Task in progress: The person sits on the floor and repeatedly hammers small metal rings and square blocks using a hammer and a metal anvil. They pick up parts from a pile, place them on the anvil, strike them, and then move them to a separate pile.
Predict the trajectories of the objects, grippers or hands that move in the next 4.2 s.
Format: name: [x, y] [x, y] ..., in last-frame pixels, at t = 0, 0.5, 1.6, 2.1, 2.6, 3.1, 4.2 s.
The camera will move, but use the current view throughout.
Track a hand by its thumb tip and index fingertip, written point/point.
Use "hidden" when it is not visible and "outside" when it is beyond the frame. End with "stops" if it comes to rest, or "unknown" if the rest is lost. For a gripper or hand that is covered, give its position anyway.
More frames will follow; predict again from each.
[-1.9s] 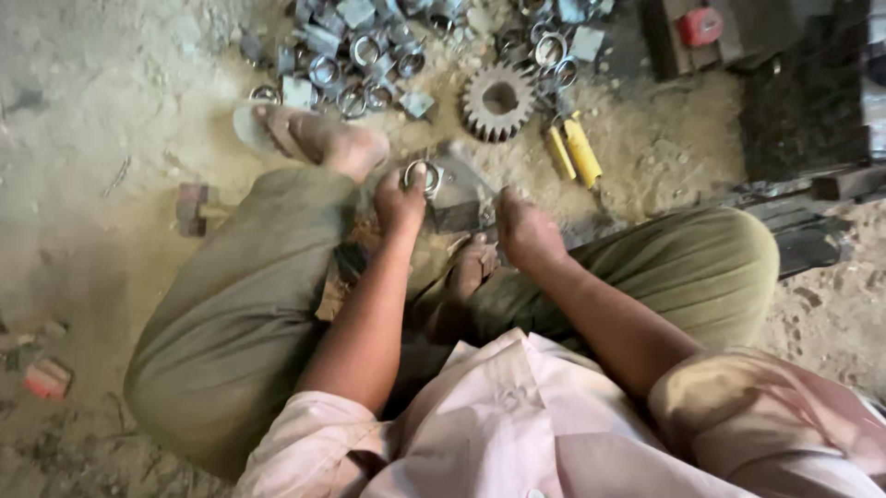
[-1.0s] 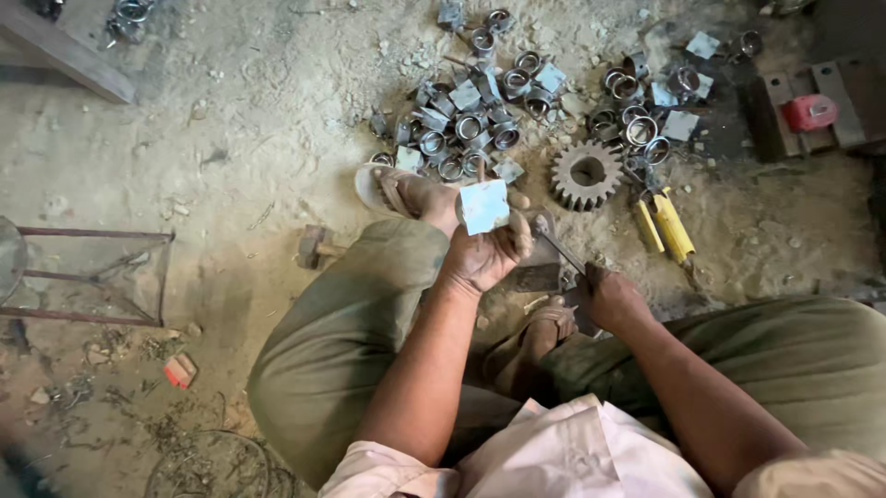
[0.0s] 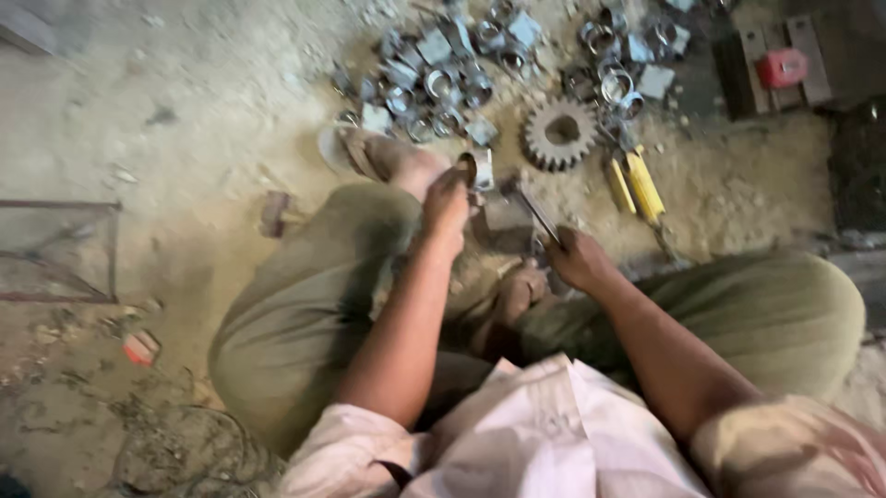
small metal hammer: [536, 213] [531, 203] [520, 198] [521, 196] [518, 196] [526, 220] [531, 234]
metal ring with square plate: [478, 170] [466, 184] [467, 187] [484, 190] [446, 177] [491, 186] [674, 94]
left hand: [462, 173]/[471, 169] [468, 189]/[461, 182] [471, 188]/[462, 185] [470, 185]/[465, 201] [433, 171]/[441, 176] [477, 175]/[483, 185] [527, 224]/[506, 184]
right hand: [543, 241]/[556, 246] [542, 232]/[546, 225] [538, 228]/[542, 218] [540, 225]/[544, 214] [547, 230]/[545, 212] [549, 211]/[553, 195] [521, 123]/[519, 131]

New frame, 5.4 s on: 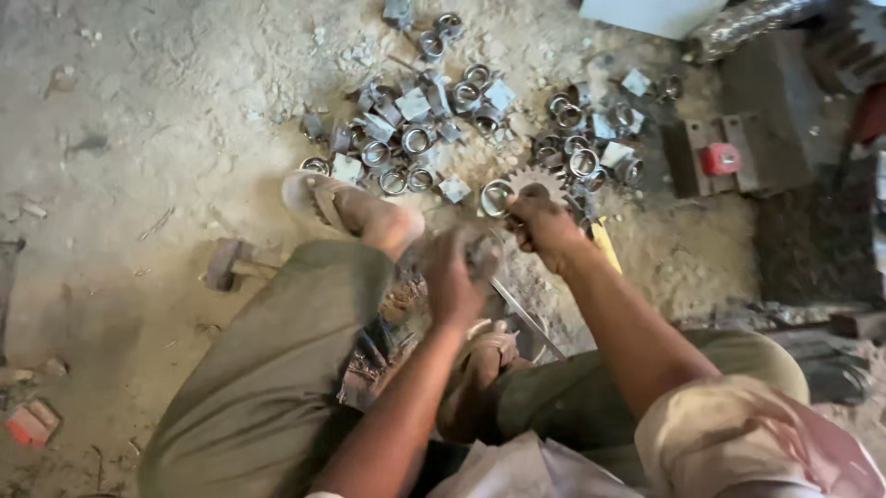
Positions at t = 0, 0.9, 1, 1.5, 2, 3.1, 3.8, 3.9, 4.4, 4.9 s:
small metal hammer: [518, 310] [508, 284] [507, 284] [511, 285] [512, 286] [510, 282] [510, 262] [512, 261] [506, 279] [510, 271]
metal ring with square plate: [497, 199] [479, 274] [480, 274] [489, 275] [487, 267] [483, 258] [455, 255] [457, 255] [457, 260] [461, 261]
left hand: [494, 255]/[476, 228] [485, 266]/[511, 249] [487, 267]/[513, 247] [485, 260]/[513, 245] [482, 255]/[508, 240] [469, 248]/[484, 231] [454, 261]/[452, 263] [454, 260]/[453, 262] [456, 265]/[452, 263] [464, 272]/[435, 239]
right hand: [512, 199]/[510, 210] [514, 306]/[523, 292] [513, 305]/[523, 292] [514, 306]/[522, 295] [513, 304]/[522, 294] [515, 296]/[521, 268] [522, 288]/[529, 281] [523, 288]/[530, 274] [521, 297]/[523, 289] [528, 294]/[532, 291]

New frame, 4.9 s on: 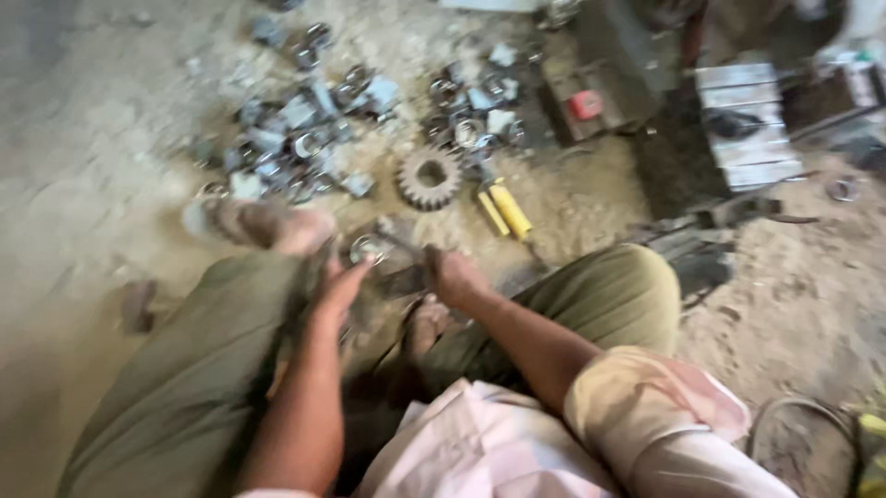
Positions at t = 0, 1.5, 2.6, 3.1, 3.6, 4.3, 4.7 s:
metal ring with square plate: [367, 250] [368, 244] [352, 243] [358, 245] [361, 245] [357, 249] [330, 228]
left hand: [369, 258]/[339, 236] [357, 253]/[337, 238] [355, 249]/[344, 251] [351, 247]/[346, 253] [352, 251]/[343, 236] [348, 252]/[344, 239] [329, 239]/[324, 215]
right hand: [429, 263]/[434, 261] [424, 265]/[437, 266] [415, 272]/[413, 254] [416, 270]/[423, 264] [412, 268]/[420, 264] [417, 268]/[422, 264] [427, 274]/[434, 271]

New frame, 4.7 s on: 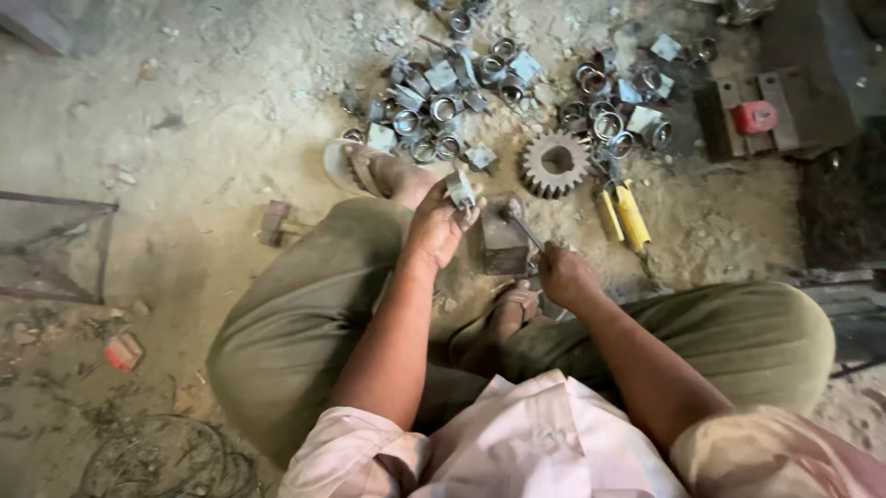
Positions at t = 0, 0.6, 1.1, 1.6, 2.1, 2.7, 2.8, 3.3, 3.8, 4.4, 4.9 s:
small metal hammer: [527, 231] [521, 242] [546, 277] [526, 295] stops
metal ring with square plate: [461, 191] [463, 207] [497, 244] [543, 244] [663, 134] hidden hidden hidden hidden hidden hidden
metal ring with square plate: [666, 47] [666, 47] [666, 47] [666, 47] [666, 47] [666, 47] [635, 51] [635, 54] [634, 77] [643, 65] [629, 93]
metal ring with square plate: [702, 51] [702, 51] [702, 51] [702, 51] [702, 51] [702, 51] [702, 51] [702, 51] [702, 51] [702, 51] [671, 56]
left hand: [459, 201]/[459, 178] [460, 193]/[482, 180] [493, 233]/[509, 231] [513, 229]/[521, 234] [531, 224]/[523, 204] stops
right hand: [539, 258]/[546, 257] [524, 259]/[527, 281] [538, 238]/[546, 229] [546, 259]/[553, 243] [636, 143]/[651, 138] [624, 74]/[644, 58] [615, 60]/[638, 44] [618, 57]/[627, 61] [635, 80]/[642, 67] [633, 59]/[649, 43] [645, 74]/[655, 70]

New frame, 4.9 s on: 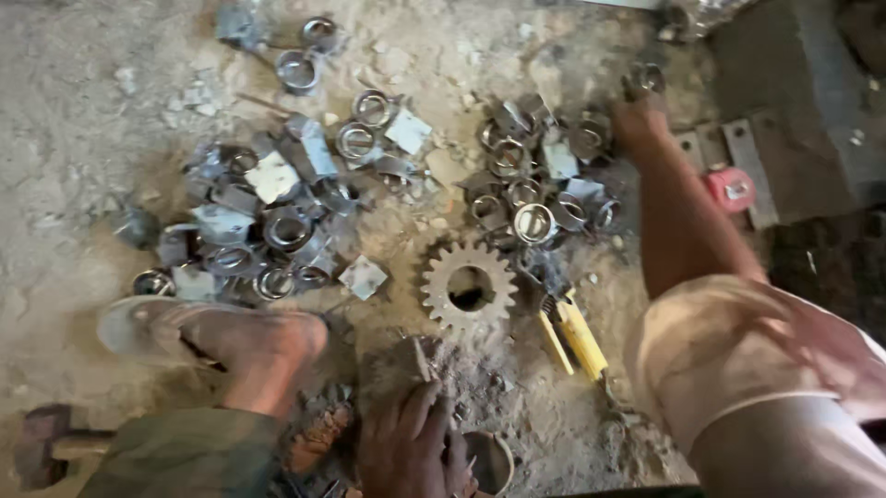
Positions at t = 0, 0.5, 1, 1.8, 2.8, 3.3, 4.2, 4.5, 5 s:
small metal hammer: [469, 495] [469, 495] [469, 495] [469, 495] outside [452, 436] [434, 467] [439, 451] [441, 450]
metal ring with square plate: [645, 82] [654, 98] [650, 123] [749, 483] stops
metal ring with square plate: [487, 209] [487, 209] [487, 209] [435, 210] [350, 461] outside [377, 420] [380, 410] [381, 410]
left hand: [455, 427]/[444, 397] [458, 425]/[443, 398] [453, 433]/[441, 406] [458, 436]/[446, 418] [335, 483]/[351, 453] outside [387, 452]/[341, 387] [383, 446]/[346, 383] [389, 442]/[346, 385]
right hand: [609, 103]/[621, 95] [616, 128]/[618, 118] [645, 125]/[648, 125] [448, 203]/[455, 205] [404, 482]/[404, 465] [455, 479]/[463, 481] outside/[448, 479] outside/[448, 471] outside/[458, 468]

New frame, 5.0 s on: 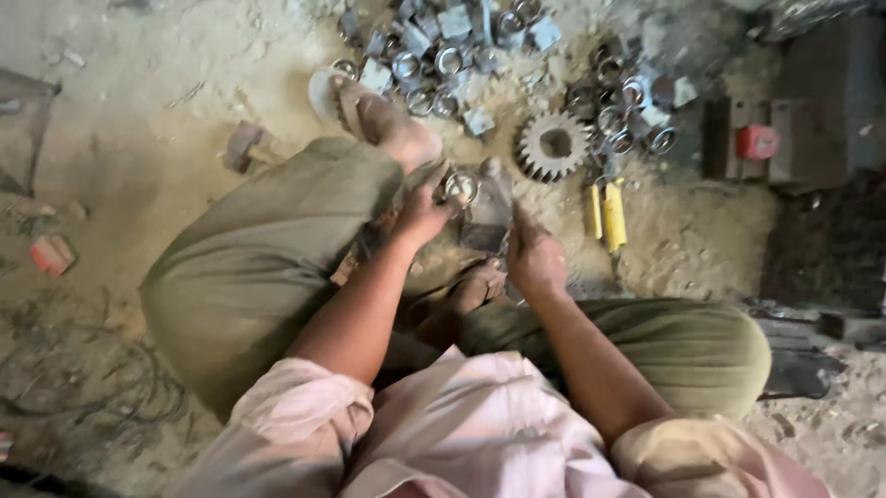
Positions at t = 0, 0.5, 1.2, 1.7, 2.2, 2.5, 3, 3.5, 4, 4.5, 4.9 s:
small metal hammer: [504, 191] [511, 194] [507, 194] [520, 188] [521, 189] [515, 182] [504, 195] [508, 201] [517, 200] [519, 202] [521, 207]
metal ring with square plate: [460, 188] [466, 199] [466, 185] [468, 188] [459, 178] [461, 180] [460, 183] [464, 183] [450, 182] [481, 151] [477, 163]
left hand: [464, 200]/[444, 163] [455, 194]/[453, 174] [459, 192]/[451, 182] [460, 197]/[460, 189] [455, 182]/[457, 178] [454, 183]/[456, 183] [453, 186]/[452, 189] [456, 194]/[452, 190] [437, 187]/[434, 169] [439, 148]/[484, 119] [446, 141]/[481, 136]
right hand: [513, 228]/[513, 200] [523, 224]/[525, 202] [522, 224]/[523, 200] [528, 222]/[530, 200] [529, 223]/[533, 199] [521, 225]/[522, 194] [519, 229]/[517, 203] [521, 228]/[521, 206] [526, 228]/[529, 205] [523, 234]/[530, 219] [525, 235]/[532, 223]

